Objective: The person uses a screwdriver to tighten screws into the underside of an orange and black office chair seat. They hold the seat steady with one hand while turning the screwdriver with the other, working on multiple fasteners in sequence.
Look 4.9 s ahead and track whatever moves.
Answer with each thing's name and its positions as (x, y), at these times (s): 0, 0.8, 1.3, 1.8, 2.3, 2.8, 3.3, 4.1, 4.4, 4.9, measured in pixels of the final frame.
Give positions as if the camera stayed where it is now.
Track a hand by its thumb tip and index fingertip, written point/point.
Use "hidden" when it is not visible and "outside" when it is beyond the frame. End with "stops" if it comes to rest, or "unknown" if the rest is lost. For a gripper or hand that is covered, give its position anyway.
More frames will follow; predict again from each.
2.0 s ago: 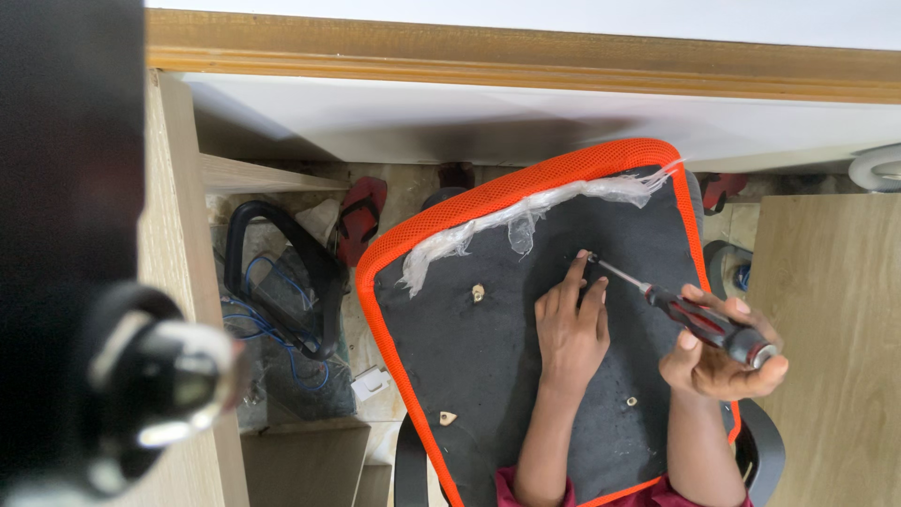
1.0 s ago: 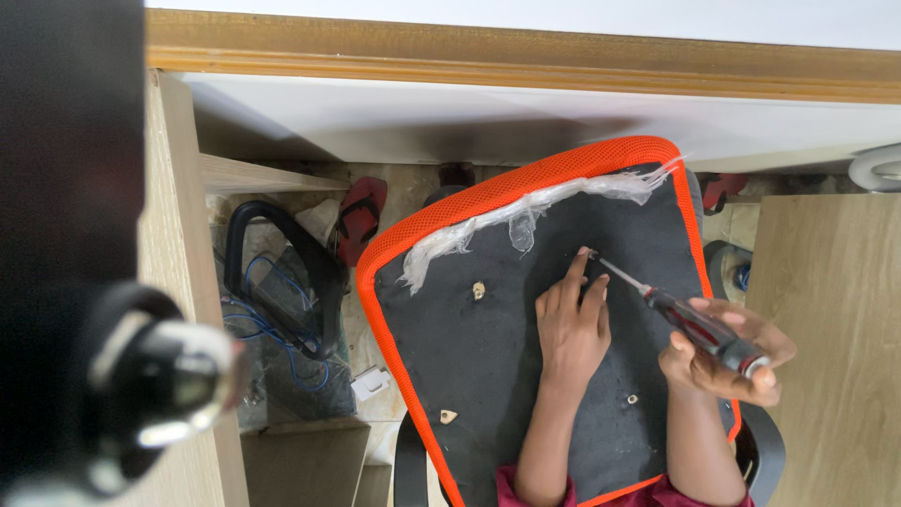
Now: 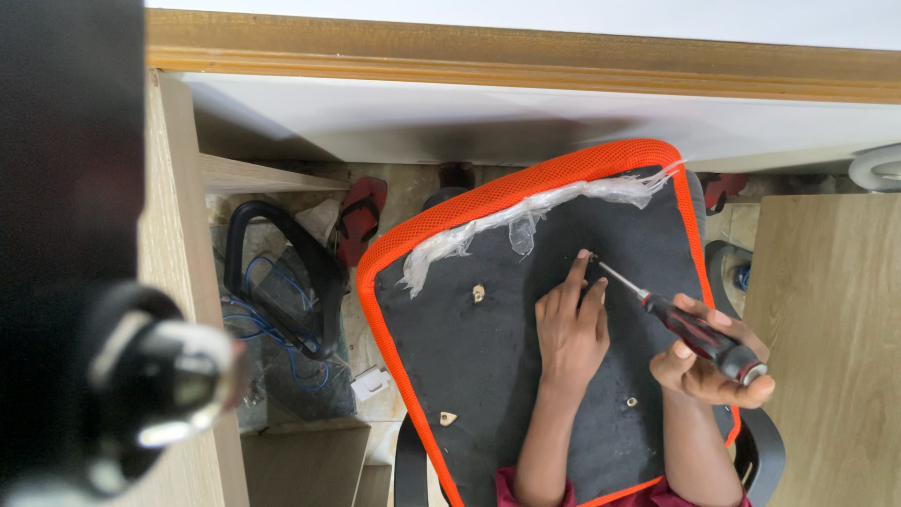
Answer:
right hand: (685, 337)/(781, 381) (680, 336)/(770, 378) (679, 342)/(763, 371) (678, 339)/(772, 366) (696, 343)/(788, 373) (684, 344)/(764, 373) (688, 340)/(772, 372) (676, 347)/(754, 372) (681, 338)/(767, 367) (682, 338)/(763, 376)

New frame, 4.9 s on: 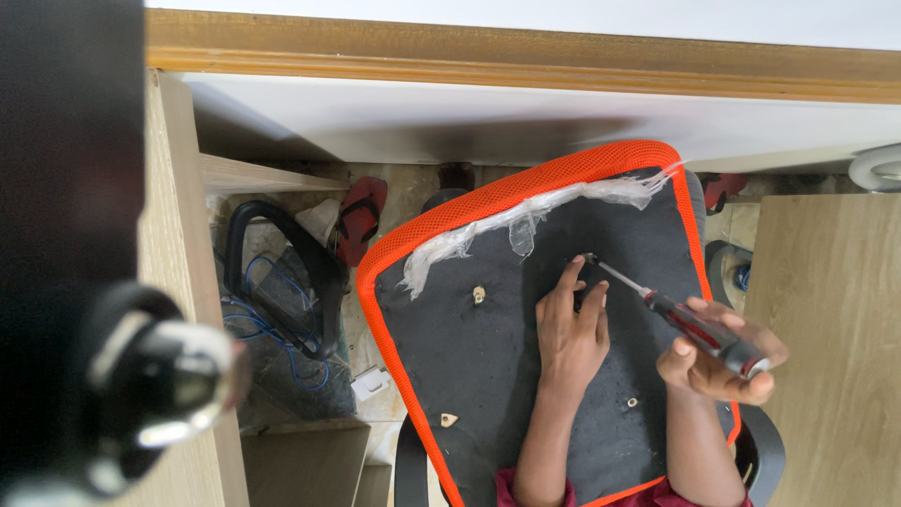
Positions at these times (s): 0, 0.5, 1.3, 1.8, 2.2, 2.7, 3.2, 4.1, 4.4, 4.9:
red and black screwdriver: (680, 317) (686, 316) (675, 323) (679, 324) (689, 315) (684, 317) (676, 322) (709, 312) (728, 291) (725, 303)
orange and black chair seat: (550, 335) (551, 337) (551, 336) (550, 338) (550, 338) (551, 336) (551, 336) (564, 325) stops
small black screw: (593, 259) (592, 260) (593, 259) (592, 260) (592, 261) (592, 258) (596, 260) (617, 247) stops
left hand: (600, 306)/(601, 285) (600, 306)/(602, 286) (601, 305)/(601, 283) (601, 304)/(600, 282) (600, 306)/(600, 284) (602, 302)/(602, 281) (602, 302)/(602, 284) (623, 310)/(623, 294) (630, 313)/(625, 295) (646, 362)/(630, 328)
right hand: (683, 338)/(765, 376) (695, 332)/(789, 362) (677, 346)/(770, 386) (675, 346)/(773, 383) (693, 338)/(794, 368) (696, 332)/(794, 368) (675, 339)/(764, 377) (711, 325)/(807, 373) (738, 317)/(841, 347) (745, 325)/(841, 366)

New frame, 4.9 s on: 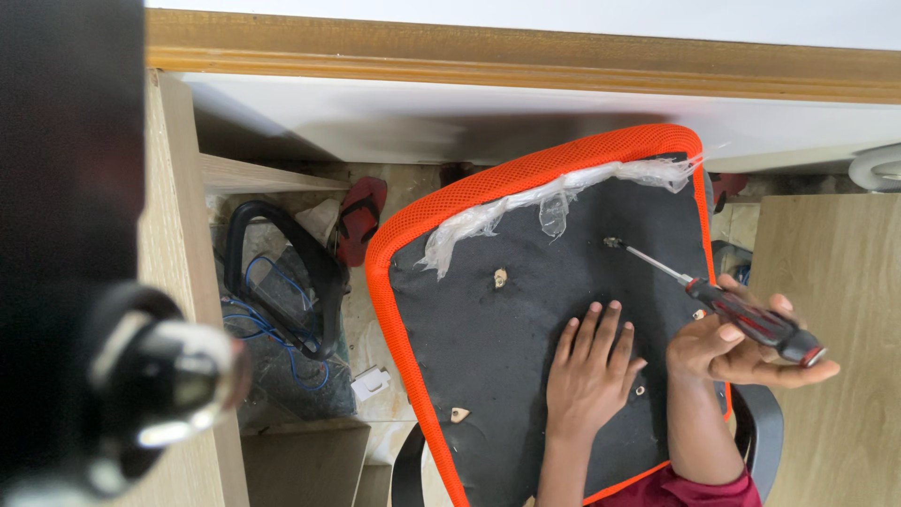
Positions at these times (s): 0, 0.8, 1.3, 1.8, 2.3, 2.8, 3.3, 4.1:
red and black screwdriver: (721, 303) (712, 299) (718, 289) (718, 291) (710, 298) (723, 280) (730, 281) (736, 262)
orange and black chair seat: (562, 321) (568, 317) (573, 308) (569, 313) (571, 313) (572, 312) stops
small black screw: (615, 242) (622, 238) (634, 230) (632, 239) (634, 243) (636, 238) stops
left hand: (643, 362)/(627, 328) (621, 315)/(622, 295) (620, 257)/(625, 223) (632, 248)/(625, 227) (629, 253)/(629, 232) stops
right hand: (741, 325)/(835, 364) (718, 319)/(812, 357) (719, 308)/(811, 345) (723, 314)/(824, 343) (700, 311)/(781, 347) (724, 301)/(825, 320) (733, 295)/(824, 315) (736, 278)/(843, 285)

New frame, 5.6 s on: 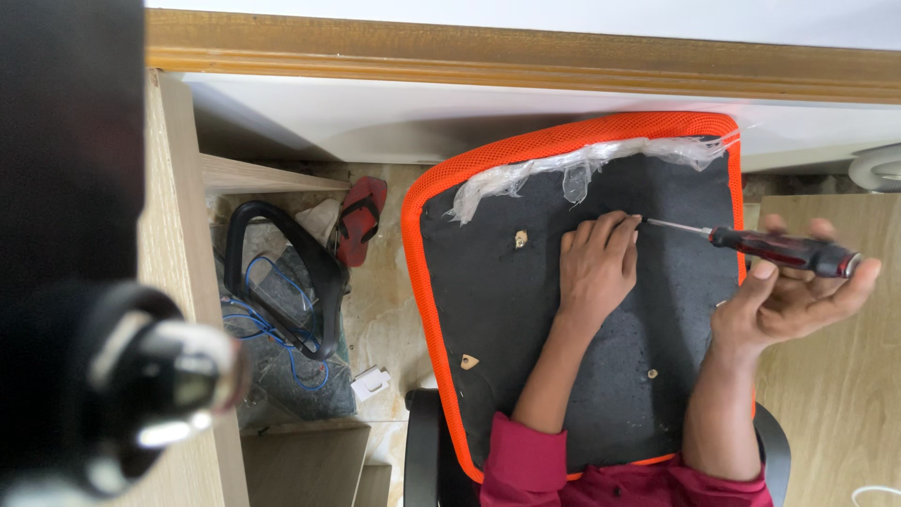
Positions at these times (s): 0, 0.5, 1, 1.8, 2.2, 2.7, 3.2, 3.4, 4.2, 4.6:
red and black screwdriver: (749, 242) (744, 260) (756, 267) (760, 270) (739, 275) (708, 273) (674, 291) (670, 307) (651, 286) (636, 317)
orange and black chair seat: (581, 294) (581, 297) (594, 297) (595, 297) (583, 302) (558, 309) (544, 318) (542, 328) (538, 299) (543, 320)
small black screw: (642, 220) (639, 221) (654, 221) (660, 222) (637, 227) (608, 233) (578, 240) (575, 250) (576, 245) (576, 242)
left hand: (633, 235)/(634, 216) (629, 245)/(632, 226) (643, 243)/(647, 220) (651, 239)/(653, 215) (636, 252)/(637, 224) (602, 261)/(601, 232) (593, 289)/(582, 259) (590, 303)/(581, 279) (563, 252)/(573, 215) (570, 286)/(573, 258)
right hand: (765, 266)/(867, 270) (753, 276)/(852, 293) (763, 284)/(866, 309) (770, 289)/(874, 313) (748, 295)/(851, 321) (715, 289)/(825, 311) (682, 304)/(778, 335) (682, 328)/(773, 358) (651, 302)/(722, 337) (635, 325)/(662, 307)

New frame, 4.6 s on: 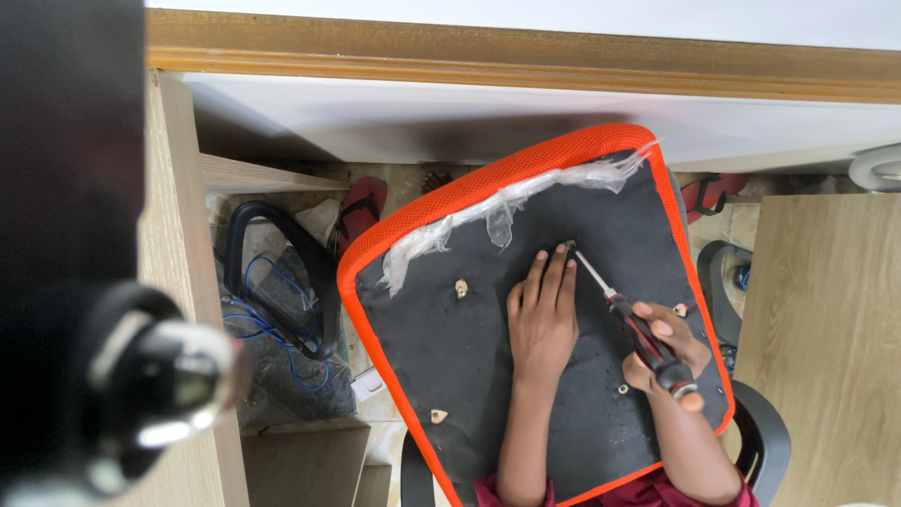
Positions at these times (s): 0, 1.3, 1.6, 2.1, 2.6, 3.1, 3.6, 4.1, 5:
red and black screwdriver: (632, 323) (638, 324) (646, 315) (658, 306) (649, 312) (652, 312) (644, 317) (661, 312) (660, 309)
small black screw: (572, 246) (572, 248) (573, 246) (572, 245) (570, 245) (570, 246) (576, 244) (585, 243) (589, 241)
left hand: (566, 291)/(568, 263) (567, 302)/(570, 278) (569, 300)/(572, 275) (568, 299)/(572, 276) (567, 301)/(573, 277) (567, 303)/(573, 280) (570, 302)/(577, 279) (577, 300)/(585, 279) (587, 304)/(585, 282)
right hand: (632, 331)/(658, 313) (637, 350)/(691, 385) (666, 351)/(712, 344) (680, 332)/(758, 364) (655, 333)/(723, 373) (666, 337)/(737, 378) (646, 345)/(704, 380) (675, 344)/(736, 366) (676, 341)/(741, 375)

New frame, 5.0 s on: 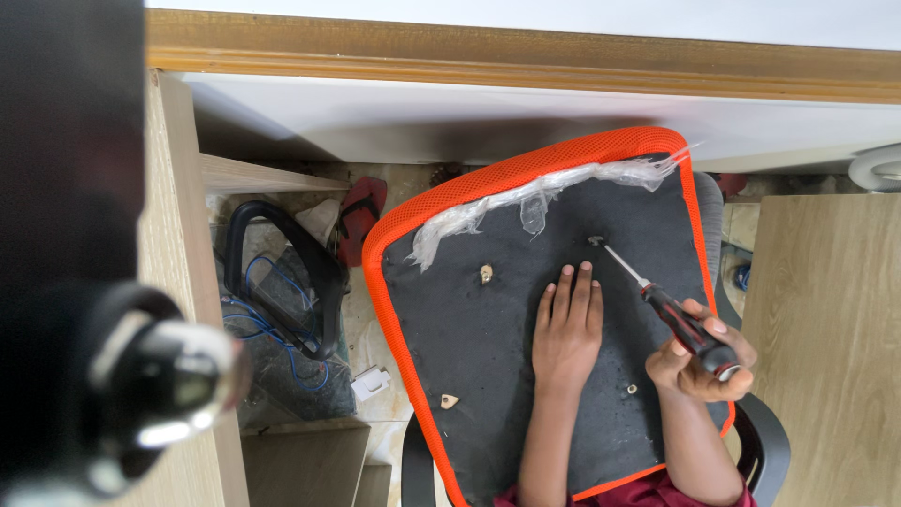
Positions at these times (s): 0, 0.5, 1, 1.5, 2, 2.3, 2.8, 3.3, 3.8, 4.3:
red and black screwdriver: (669, 310) (674, 307) (670, 318) (667, 318) (666, 318) (665, 319) (671, 315) (668, 317) (700, 346) (602, 336)
left hand: (594, 304)/(592, 282) (590, 304)/(587, 285) (590, 315)/(588, 301) (593, 314)/(588, 299) (591, 313)/(589, 298) (591, 315)/(588, 299) (591, 316)/(588, 299) (590, 317)/(588, 299) (628, 322)/(559, 321) (575, 324)/(579, 326)
right hand: (684, 342)/(751, 376) (682, 342)/(755, 363) (689, 354)/(756, 375) (674, 346)/(740, 388) (671, 343)/(734, 372) (674, 351)/(737, 379) (680, 344)/(758, 378) (680, 350)/(733, 357) (773, 365)/(811, 338) (620, 293)/(626, 270)

